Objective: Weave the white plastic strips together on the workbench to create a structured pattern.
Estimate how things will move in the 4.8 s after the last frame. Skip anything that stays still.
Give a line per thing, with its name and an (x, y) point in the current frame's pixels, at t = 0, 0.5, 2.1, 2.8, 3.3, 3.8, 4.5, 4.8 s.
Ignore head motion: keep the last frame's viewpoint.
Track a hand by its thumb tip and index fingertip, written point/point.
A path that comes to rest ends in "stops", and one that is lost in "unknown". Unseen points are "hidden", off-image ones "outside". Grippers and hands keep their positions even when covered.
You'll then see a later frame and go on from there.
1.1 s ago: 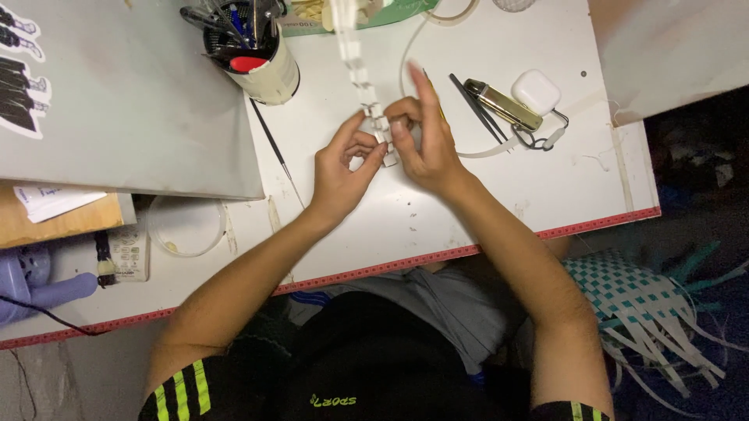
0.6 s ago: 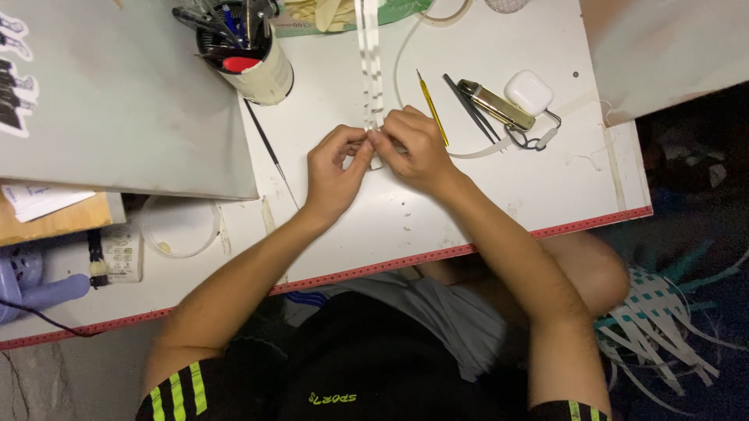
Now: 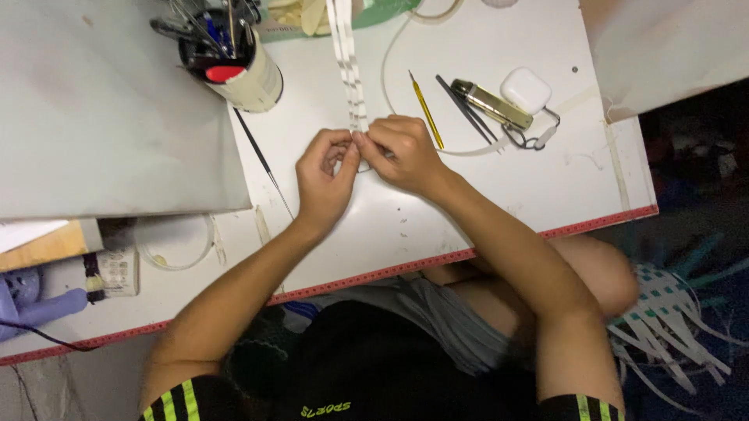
bunch of crimped white plastic strips, partly woven: (353, 89) (351, 86) (353, 90) (306, 99) (349, 93) (355, 92) (328, 71) (330, 80)
left hand: (354, 141)/(357, 134) (356, 144)/(362, 139) (363, 148)/(364, 151) (332, 152)/(341, 152) (350, 158)/(351, 154) (353, 151)/(353, 147) (345, 127)/(344, 125) (354, 132)/(354, 130)

